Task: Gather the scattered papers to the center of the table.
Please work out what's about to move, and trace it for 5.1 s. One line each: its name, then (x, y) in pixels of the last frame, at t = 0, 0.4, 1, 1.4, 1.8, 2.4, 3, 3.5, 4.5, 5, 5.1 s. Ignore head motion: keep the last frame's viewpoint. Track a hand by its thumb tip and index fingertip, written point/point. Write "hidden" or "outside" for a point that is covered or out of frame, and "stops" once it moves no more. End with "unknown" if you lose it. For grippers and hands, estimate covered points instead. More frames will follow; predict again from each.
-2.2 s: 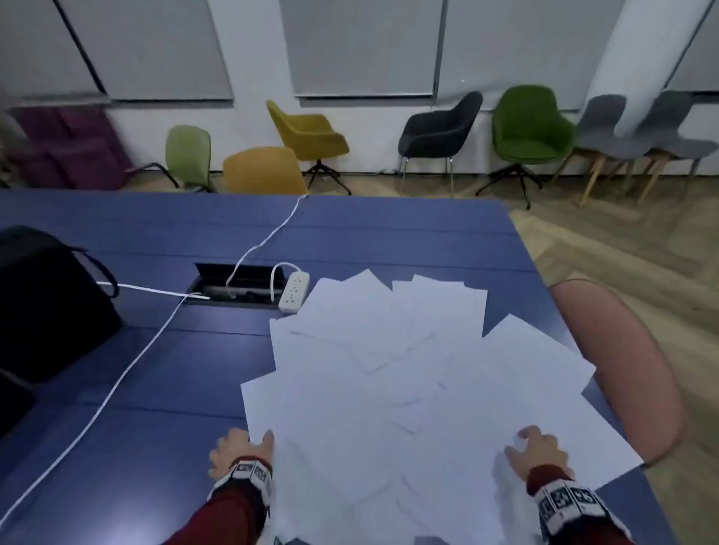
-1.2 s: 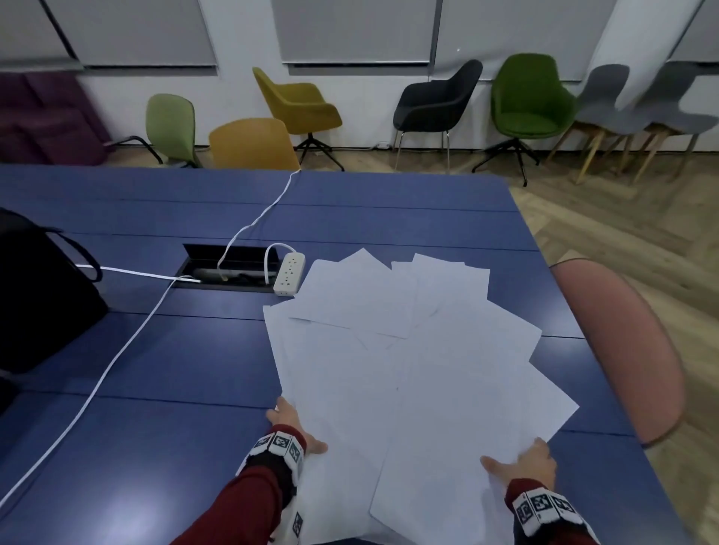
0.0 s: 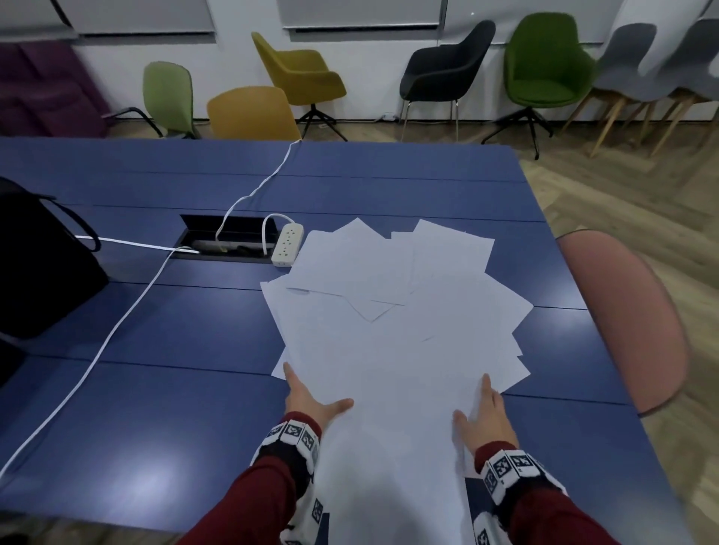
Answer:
pile of white paper sheets: (393, 365) (395, 371) (395, 379) (392, 382) (394, 381) (401, 381) (401, 382) (399, 380) (391, 381) stops
left hand: (350, 401)/(284, 364) (305, 363)/(258, 360) (319, 382)/(284, 345) (300, 371)/(255, 345) (330, 376)/(315, 354) (357, 392)/(331, 373) (329, 391)/(325, 382) (301, 396)/(305, 390) (321, 388)/(310, 376) stops
right hand: (460, 413)/(488, 376) (472, 425)/(461, 417) (462, 417)/(491, 399) (485, 413)/(511, 408) (461, 406)/(471, 402) (470, 391)/(497, 391) (472, 406)/(522, 404) (518, 413)/(519, 411) (484, 386)/(492, 391) (483, 410)/(480, 391) (482, 415)/(472, 399)

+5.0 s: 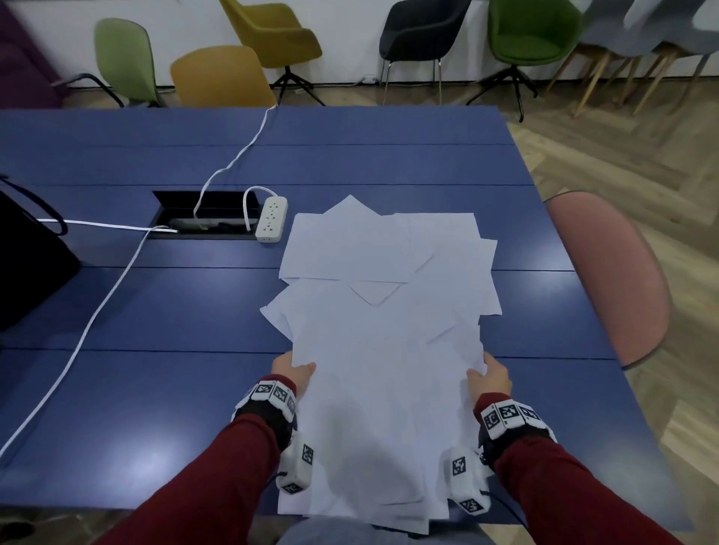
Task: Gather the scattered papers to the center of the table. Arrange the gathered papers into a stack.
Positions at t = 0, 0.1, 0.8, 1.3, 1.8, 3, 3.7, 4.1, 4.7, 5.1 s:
left hand: (311, 367)/(307, 360) (311, 363)/(307, 356) (306, 365)/(304, 350) (303, 364)/(302, 357) (301, 362)/(300, 361) (316, 364)/(311, 360) (304, 327)/(312, 368) (348, 359)/(328, 370) (326, 367)/(317, 362) (336, 359)/(314, 357)
right hand: (477, 373)/(473, 356) (476, 379)/(465, 364) (451, 343)/(477, 322) (489, 366)/(502, 362) (485, 372)/(498, 363) (452, 288)/(464, 291) (390, 296)/(400, 288) (427, 422)/(423, 413) (480, 371)/(476, 372) (449, 371)/(430, 358)

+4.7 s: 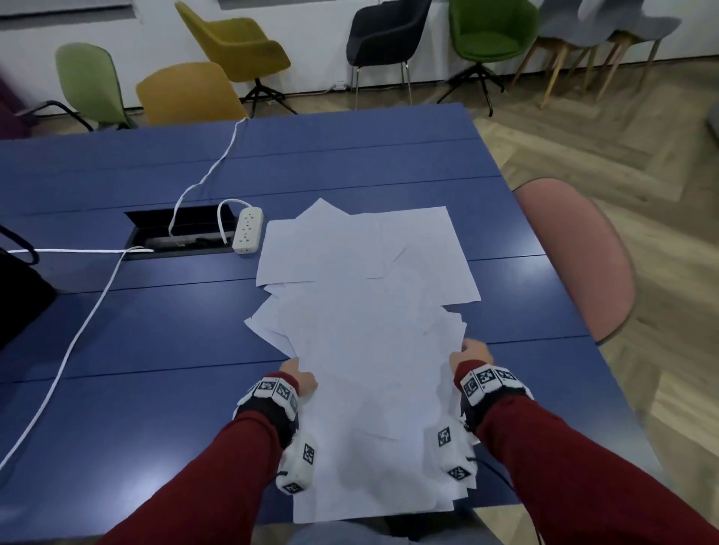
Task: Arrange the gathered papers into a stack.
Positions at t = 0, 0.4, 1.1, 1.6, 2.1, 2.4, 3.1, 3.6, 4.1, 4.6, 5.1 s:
pile of white paper sheets: (371, 360) (360, 358) (350, 351) (349, 357) (336, 356) (341, 359) (363, 345) (380, 334) (384, 332) (389, 338) (394, 354)
left hand: (310, 370)/(302, 366) (319, 361)/(298, 362) (257, 376)/(256, 368) (245, 371)/(241, 370) (246, 370)/(252, 361) (273, 370)/(268, 365) (275, 339)/(275, 337) (306, 345)/(318, 331) (305, 334)/(283, 307) (316, 358)/(281, 340) (341, 353)/(317, 351)
right hand: (460, 359)/(455, 360) (431, 361)/(412, 351) (416, 325)/(419, 295) (423, 326)/(448, 328) (400, 350)/(450, 345) (413, 366)/(436, 358) (420, 359)/(443, 346) (462, 343)/(462, 336) (463, 347)/(463, 343) (456, 354)/(462, 354) (439, 368)/(454, 363)

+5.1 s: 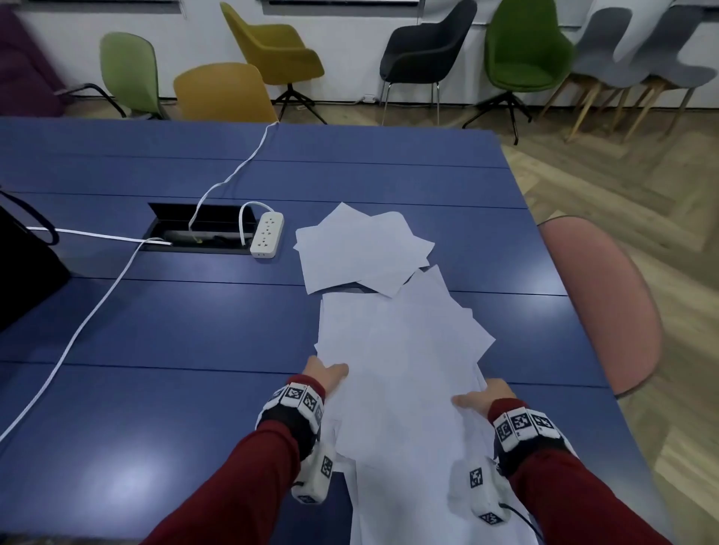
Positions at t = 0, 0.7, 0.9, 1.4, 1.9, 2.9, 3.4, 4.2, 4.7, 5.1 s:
pile of white paper sheets: (404, 382) (409, 393) (412, 395) (416, 372) (421, 313) (430, 352) (435, 366) (429, 382) (406, 391) (391, 403)
left hand: (350, 375)/(324, 368) (365, 407)/(339, 361) (361, 416)/(337, 379) (360, 389)/(341, 364) (337, 315)/(327, 277) (306, 340)/(305, 310) (309, 360)/(296, 319) (332, 345)/(300, 313) (326, 358)/(316, 357) (304, 383)/(272, 363)
right hand: (451, 404)/(465, 400) (459, 417)/(474, 409) (459, 431)/(481, 420) (463, 402)/(479, 396) (467, 338)/(480, 339) (494, 381)/(505, 381) (489, 386)/(506, 390) (491, 396)/(498, 395) (476, 388)/(490, 385) (450, 395)/(462, 385)

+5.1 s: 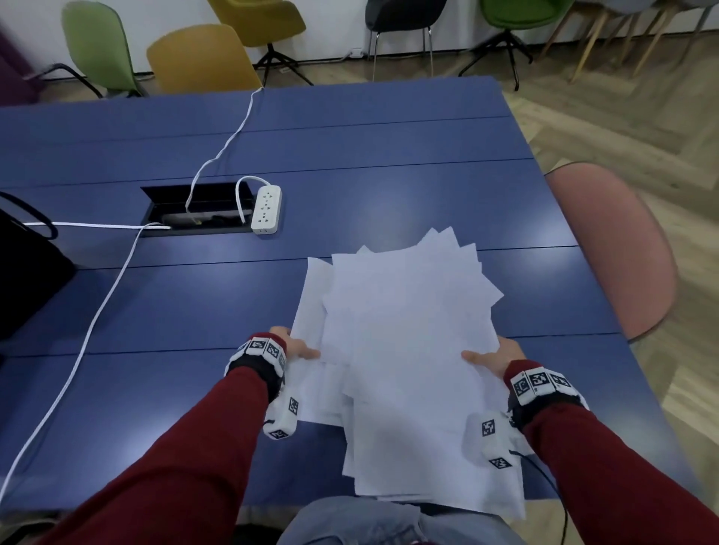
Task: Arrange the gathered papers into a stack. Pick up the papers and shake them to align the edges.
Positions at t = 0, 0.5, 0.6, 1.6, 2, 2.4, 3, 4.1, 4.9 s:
pile of white paper sheets: (407, 365) (422, 350) (418, 358) (396, 363) (400, 294) (388, 156) (408, 224) (418, 208) (410, 212)
left hand: (320, 353)/(287, 337) (341, 348)/(331, 364) (329, 346)/(337, 359) (330, 351)/(312, 338) (349, 305)/(326, 307) (330, 227)/(319, 227) (349, 270)/(333, 266) (360, 250)/(334, 260) (345, 260)/(327, 270)
right hand: (465, 353)/(476, 342) (492, 339)/(513, 325) (487, 347)/(501, 334) (452, 331)/(433, 344) (457, 302)/(460, 297) (460, 219)/(468, 221) (460, 247)/(468, 245) (487, 208)/(492, 201) (516, 185)/(499, 192)

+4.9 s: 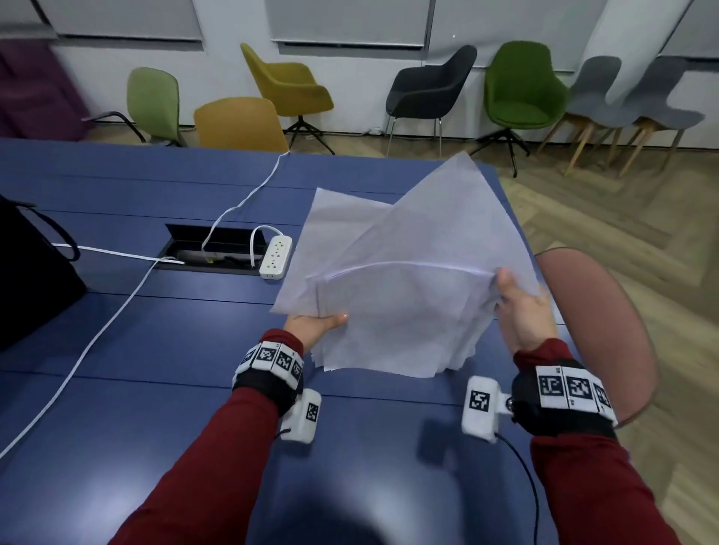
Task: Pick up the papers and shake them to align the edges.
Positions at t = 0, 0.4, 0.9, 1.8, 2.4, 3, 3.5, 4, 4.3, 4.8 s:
pile of white paper sheets: (407, 275) (416, 292) (395, 292) (407, 295) (407, 319) (381, 385) (377, 399) (368, 423) (365, 429) (378, 392)
left hand: (343, 312)/(325, 320) (336, 326)/(332, 309) (333, 315)/(331, 309) (349, 322)/(346, 315) (320, 335)/(322, 328) (309, 387)/(293, 390) (316, 392)/(304, 390) (296, 405)/(293, 401) (317, 411)/(307, 405) (320, 378)/(323, 364)
right hand: (498, 264)/(485, 268) (543, 265)/(539, 249) (538, 270)/(529, 256) (527, 262)/(527, 252) (536, 278)/(543, 276) (476, 352)/(477, 348) (472, 403)/(472, 404) (468, 396)/(466, 395) (421, 405)/(432, 382) (432, 383)/(440, 376)

